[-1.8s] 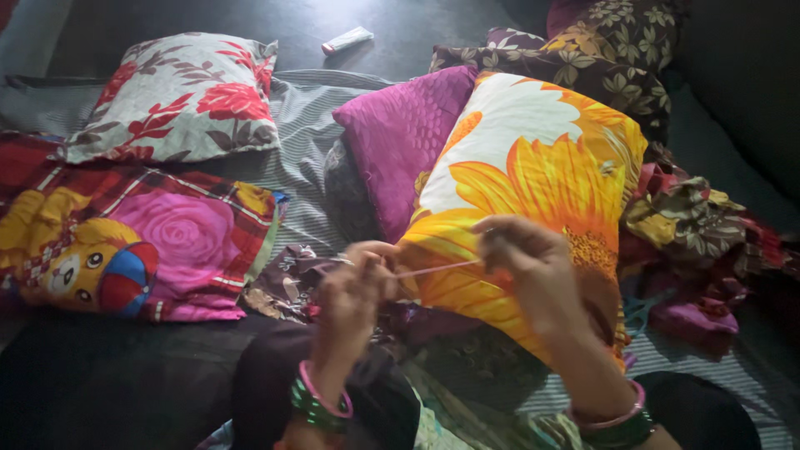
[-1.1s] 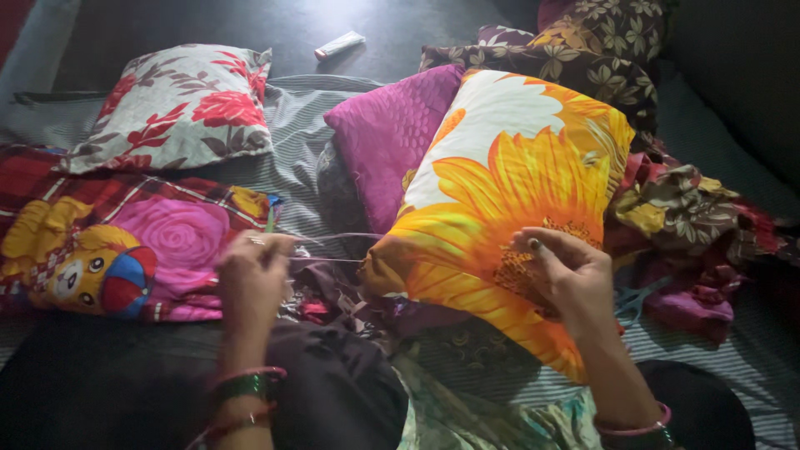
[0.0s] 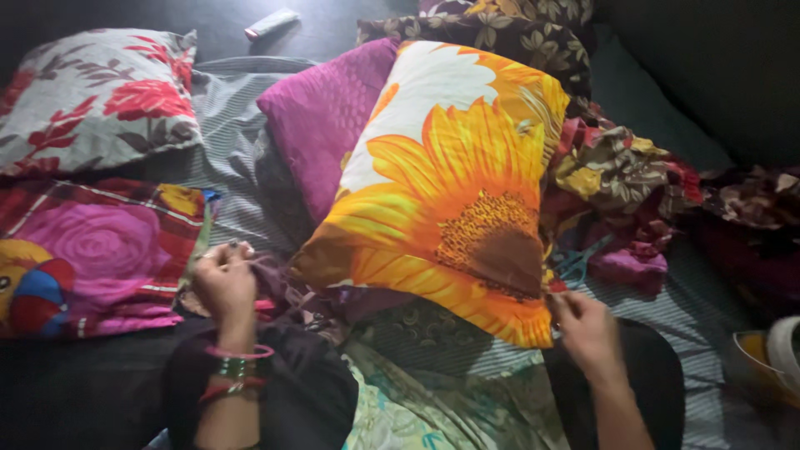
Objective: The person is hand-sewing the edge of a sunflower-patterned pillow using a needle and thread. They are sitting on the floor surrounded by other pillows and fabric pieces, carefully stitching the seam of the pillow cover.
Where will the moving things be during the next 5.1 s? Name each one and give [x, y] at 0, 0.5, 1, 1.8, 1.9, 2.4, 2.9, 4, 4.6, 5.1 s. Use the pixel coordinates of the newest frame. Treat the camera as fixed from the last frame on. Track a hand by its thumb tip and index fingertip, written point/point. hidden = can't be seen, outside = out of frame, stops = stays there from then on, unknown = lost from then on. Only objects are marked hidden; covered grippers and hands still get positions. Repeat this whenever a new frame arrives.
needle with pink thread: [260, 260] [226, 273] [196, 284] [331, 315] [335, 322] [350, 323] [369, 291] [318, 236] [430, 224] [428, 221]
left hand: [245, 242]/[243, 255] [331, 294]/[329, 263] [65, 312]/[53, 321] [307, 290]/[330, 289] [314, 294]/[340, 287] [328, 298]/[346, 298] [340, 300]/[336, 278] [259, 242]/[256, 229] [329, 287]/[323, 281] [324, 294]/[319, 290]
right hand: [554, 296]/[554, 301] [487, 266]/[506, 239] [489, 264]/[507, 236] [371, 334]/[345, 323] [375, 345]/[344, 332] [371, 339]/[358, 327] [409, 296]/[400, 287] [439, 192]/[433, 192] [559, 164]/[563, 161] [546, 166]/[547, 166]

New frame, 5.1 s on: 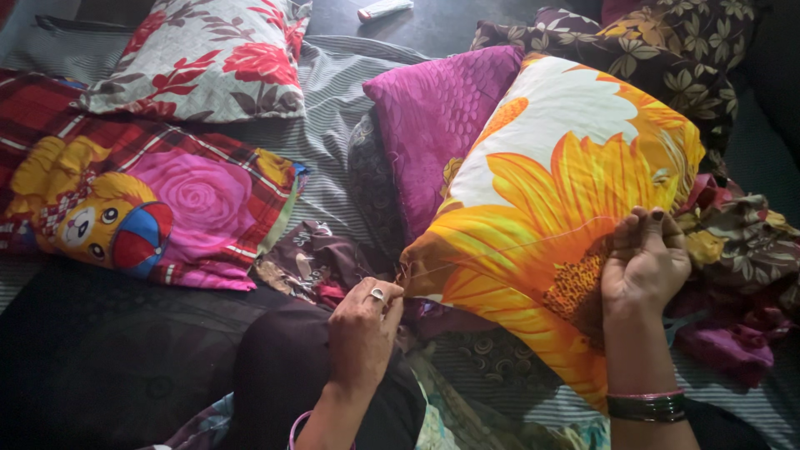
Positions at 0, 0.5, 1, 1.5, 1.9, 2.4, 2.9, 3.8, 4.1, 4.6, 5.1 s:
sunflower-patterned pillow: [565, 215] [568, 216] [572, 217] [570, 219] [569, 218] [574, 218] [575, 218] [583, 223] stops
needle with pink thread: [519, 245] [458, 259] [411, 265] [448, 253] [441, 254] [439, 257] [437, 257] [406, 261] [415, 274] [405, 261] [409, 259]
left hand: [400, 297]/[396, 292] [413, 285]/[407, 263] [410, 279]/[409, 265] [417, 292]/[414, 287] [408, 274]/[403, 280] [414, 285]/[415, 273] [409, 278]/[414, 274] [411, 263]/[413, 253] [409, 266]/[410, 253] stops
right hand: [659, 214]/[659, 214] [542, 238]/[529, 212] [435, 284]/[427, 261] [468, 242]/[471, 236] [467, 244]/[469, 239] [461, 248]/[465, 244] [460, 251]/[462, 246] [426, 291]/[417, 261] [432, 292]/[429, 281] [420, 276]/[410, 258] [418, 263]/[415, 257]

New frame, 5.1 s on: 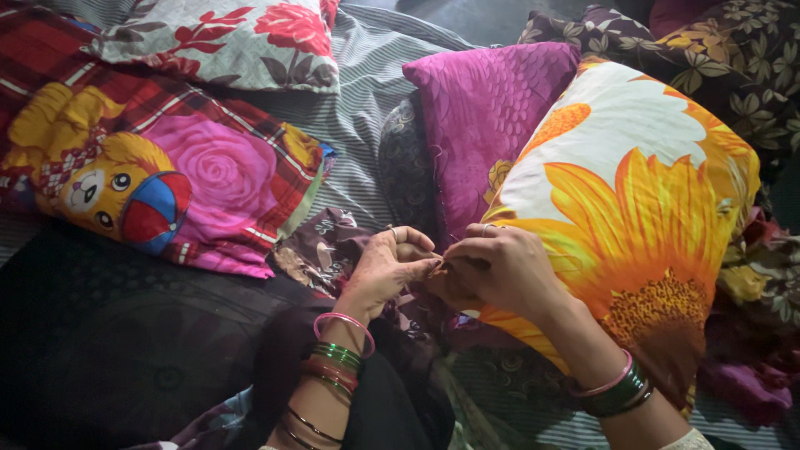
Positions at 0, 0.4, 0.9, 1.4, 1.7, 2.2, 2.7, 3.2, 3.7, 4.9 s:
needle with pink thread: [442, 260] [447, 254] [465, 264] [482, 254] [454, 266] [450, 275] [448, 270] [442, 265] [428, 264] [468, 246]
left hand: [435, 259]/[431, 246] [432, 265]/[426, 240] [432, 268]/[427, 241] [438, 269]/[427, 243] [443, 270]/[427, 246] [441, 272]/[423, 246] [444, 271]/[428, 247] [427, 260]/[432, 256] [425, 248]/[427, 250] [337, 213]/[357, 226]
right hand: [452, 265]/[448, 258] [463, 254]/[450, 240] [474, 276]/[480, 268] [530, 277]/[506, 245] [479, 289]/[466, 264] [465, 288]/[461, 275] [454, 284]/[453, 273] [456, 276]/[456, 266] [453, 286]/[445, 272] [606, 221]/[593, 218]

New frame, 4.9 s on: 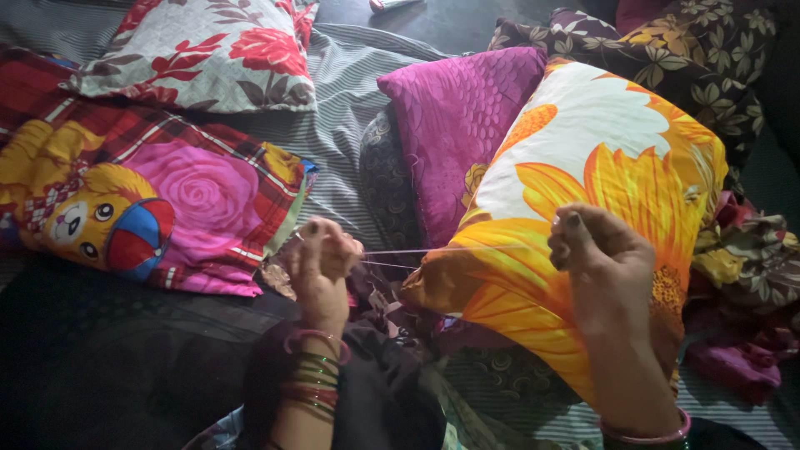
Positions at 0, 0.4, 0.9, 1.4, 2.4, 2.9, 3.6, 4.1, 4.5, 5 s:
needle with pink thread: [444, 250] [500, 273] [526, 312] [562, 313] [529, 274] [578, 280] [433, 287] [436, 286] [432, 282] [425, 272]
left hand: [316, 226]/[337, 238] [391, 247]/[393, 259] [393, 257]/[394, 257] [436, 300]/[435, 259] [379, 243]/[400, 246] [436, 297]/[428, 275] [427, 279]/[424, 271] [429, 280]/[422, 274] [427, 281]/[421, 275] [411, 269]/[423, 269]
right hand: [574, 217]/[563, 214] [619, 241]/[613, 231] [663, 306]/[649, 294] [738, 331]/[723, 305] [711, 283]/[707, 268] [774, 284]/[777, 272] [444, 295]/[442, 285] [447, 294]/[446, 284] [444, 291]/[443, 280] [439, 281]/[440, 274]

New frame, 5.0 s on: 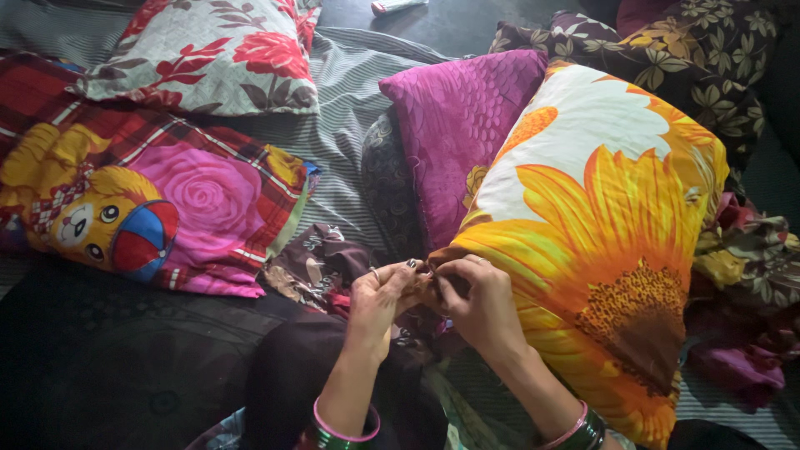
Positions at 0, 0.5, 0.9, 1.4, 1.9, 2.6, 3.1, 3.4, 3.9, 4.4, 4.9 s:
needle with pink thread: [426, 270] [407, 263] [422, 270] [399, 258] [459, 272] [496, 283] [433, 279] [434, 284] [438, 278] [434, 282] [430, 278]
left hand: [412, 268]/[423, 267] [389, 244]/[392, 250] [414, 263]/[419, 263] [389, 245]/[388, 247] [398, 259]/[419, 250] [416, 257]/[422, 257] [423, 281]/[427, 269] [424, 281]/[426, 267] [432, 284]/[430, 272] [427, 275]/[432, 261] [423, 274]/[429, 259]
right hand: [440, 279]/[441, 272] [441, 281]/[436, 271] [439, 284]/[438, 274] [434, 280]/[425, 249] [507, 239]/[494, 224] [606, 266]/[593, 245] [451, 297]/[442, 277] [446, 295]/[444, 284] [445, 282]/[443, 274] [447, 291]/[445, 281] [447, 294]/[446, 280]

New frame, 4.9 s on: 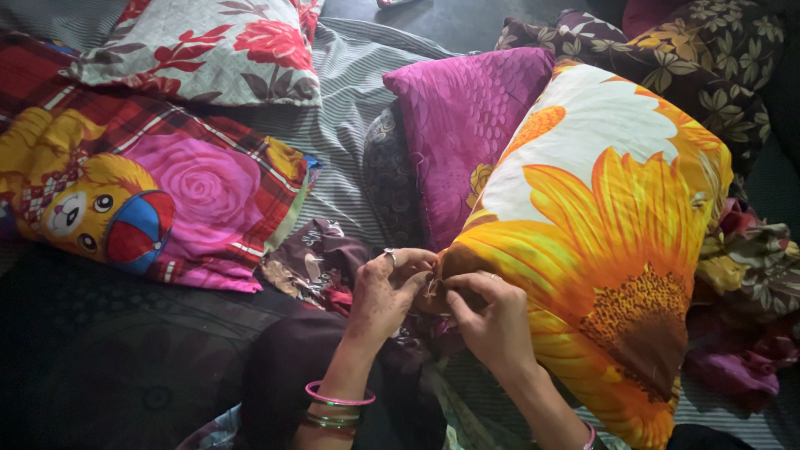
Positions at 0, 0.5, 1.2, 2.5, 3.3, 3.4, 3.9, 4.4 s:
needle with pink thread: [434, 278] [432, 275] [437, 282] [423, 265] [514, 263] [539, 260] [480, 263] [439, 277]
left hand: [427, 274]/[433, 259] [425, 266]/[430, 262] [432, 279]/[431, 268] [428, 270]/[431, 245] [387, 247]/[400, 246] [404, 248]/[406, 248] [432, 276]/[429, 259] [438, 282]/[430, 275]
right hand: [451, 294]/[450, 281] [452, 295]/[450, 282] [447, 288]/[445, 277] [446, 286]/[431, 261] [650, 235]/[646, 217] [685, 231]/[684, 211] [550, 276]/[544, 253] [455, 287]/[448, 273]

